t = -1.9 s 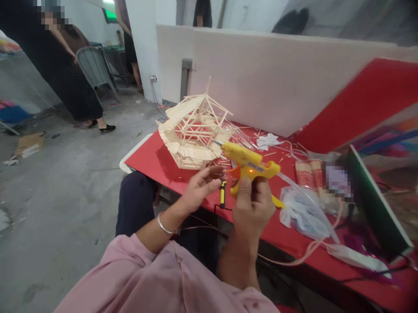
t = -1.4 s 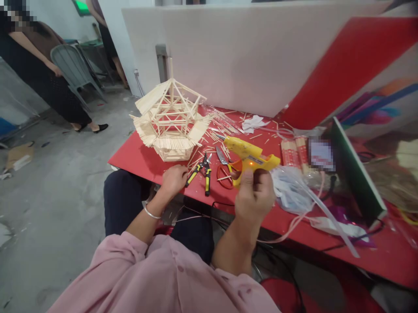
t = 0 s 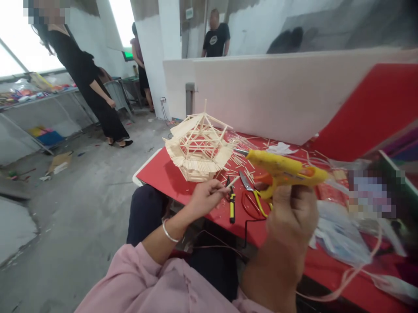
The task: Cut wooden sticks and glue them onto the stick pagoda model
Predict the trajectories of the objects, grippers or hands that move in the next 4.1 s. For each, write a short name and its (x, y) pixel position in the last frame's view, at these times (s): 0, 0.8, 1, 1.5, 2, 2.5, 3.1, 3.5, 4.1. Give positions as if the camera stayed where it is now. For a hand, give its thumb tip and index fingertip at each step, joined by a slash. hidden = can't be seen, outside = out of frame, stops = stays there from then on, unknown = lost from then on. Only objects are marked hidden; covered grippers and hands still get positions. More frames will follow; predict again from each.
yellow hot glue gun: (282, 170) (231, 110) (226, 112) stops
short wooden stick: (231, 184) (181, 134) stops
left hand: (231, 189)/(225, 196) (185, 148)/(182, 154) (185, 146)/(182, 152) (188, 144)/(182, 148) stops
right hand: (283, 183)/(275, 180) (221, 128)/(238, 114) (221, 129)/(234, 114) (224, 127)/(234, 111) stops

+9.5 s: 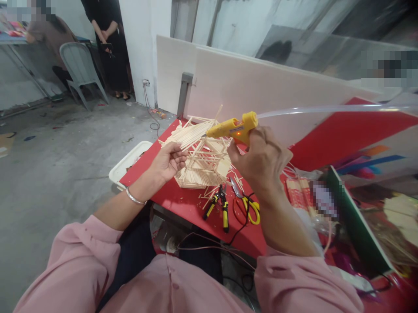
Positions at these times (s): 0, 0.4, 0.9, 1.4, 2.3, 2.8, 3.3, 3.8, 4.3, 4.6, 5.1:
left hand: (181, 145)/(179, 148) (181, 146)/(180, 148) (186, 147)/(185, 148) (187, 151)/(186, 150) (188, 152)/(185, 154) (188, 151)/(187, 153) (192, 151)/(189, 154) (193, 152)/(190, 155) (188, 152)/(189, 155) stops

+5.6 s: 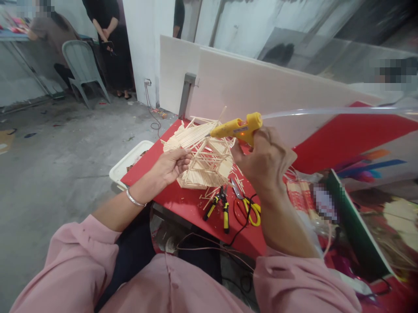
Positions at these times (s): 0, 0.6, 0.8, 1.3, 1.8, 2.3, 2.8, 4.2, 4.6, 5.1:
yellow hot glue gun: (240, 129) (241, 129) (241, 128) (240, 129) (239, 129) (239, 128) (240, 128) (256, 219) (244, 218) (251, 222)
short wooden stick: (195, 145) (195, 145) (195, 145) (195, 145) (195, 144) (194, 145) (194, 145) (222, 214) (223, 211) (209, 210)
left hand: (187, 152)/(189, 153) (187, 151)/(189, 151) (187, 152)/(188, 151) (187, 152)/(188, 152) (188, 150)/(188, 151) (186, 147)/(187, 147) (187, 149)/(189, 149) (226, 223)/(222, 223) (228, 220)/(222, 219) (213, 215)/(207, 213)
right hand: (238, 141)/(247, 132) (239, 140)/(247, 131) (239, 141)/(246, 132) (239, 140)/(247, 131) (239, 140)/(247, 128) (238, 141)/(248, 128) (239, 140)/(247, 131) (266, 232)/(260, 224) (261, 224)/(251, 213) (204, 206)/(219, 197)

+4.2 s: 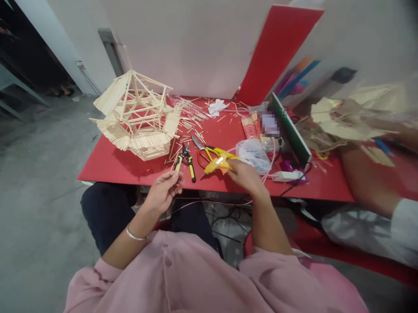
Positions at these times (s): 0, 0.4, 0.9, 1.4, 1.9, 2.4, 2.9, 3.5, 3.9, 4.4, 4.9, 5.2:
yellow hot glue gun: (220, 163) (212, 166) stops
black and yellow cutting pliers: (185, 159) (185, 159) (185, 159) (182, 157) (184, 180) (180, 183) (177, 184) (178, 185) (176, 184) (178, 173) (169, 171) (165, 170)
short wooden stick: (178, 168) (179, 165) (164, 169) (153, 174) (161, 167) (163, 169) (164, 169) (165, 169) (167, 169) (161, 159) (148, 159) (142, 161)
left hand: (181, 174)/(181, 176) (184, 171)/(182, 172) (167, 172)/(166, 173) (153, 176)/(156, 176) (161, 170)/(164, 168) (163, 173)/(169, 166) (160, 174)/(169, 166) (158, 176)/(168, 167) (157, 177)/(167, 167) (156, 164)/(166, 157) (143, 164)/(156, 155) (139, 165)/(152, 161)
right hand: (228, 169)/(224, 165) (224, 164)/(216, 159) (171, 170)/(184, 158) (180, 172)/(188, 158) (187, 195)/(174, 184) (181, 207)/(171, 192) (180, 205)/(170, 192) (180, 205)/(171, 191) (177, 206)/(170, 190) (178, 197)/(172, 184) (176, 189)/(173, 157) (174, 188)/(172, 154)

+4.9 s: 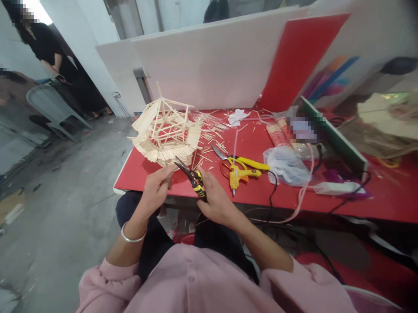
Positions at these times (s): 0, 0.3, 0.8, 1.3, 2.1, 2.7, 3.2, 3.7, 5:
short wooden stick: (175, 169) (170, 170) (175, 170) (171, 172) (174, 172) (170, 174) (169, 177) (171, 174) (174, 172)
left hand: (171, 173)/(182, 166) (167, 174)/(179, 170) (170, 174)/(179, 167) (171, 172)/(178, 180) (171, 175)/(179, 168) (173, 177)/(178, 178) (171, 177)/(178, 176) (171, 179)/(178, 175) (167, 183)/(177, 171)
right hand: (201, 198)/(197, 166) (199, 197)/(197, 164) (199, 198)/(193, 170) (202, 195)/(197, 162) (201, 197)/(195, 164) (202, 194)/(195, 166) (204, 195)/(194, 165) (201, 196)/(193, 165) (196, 206)/(183, 177)

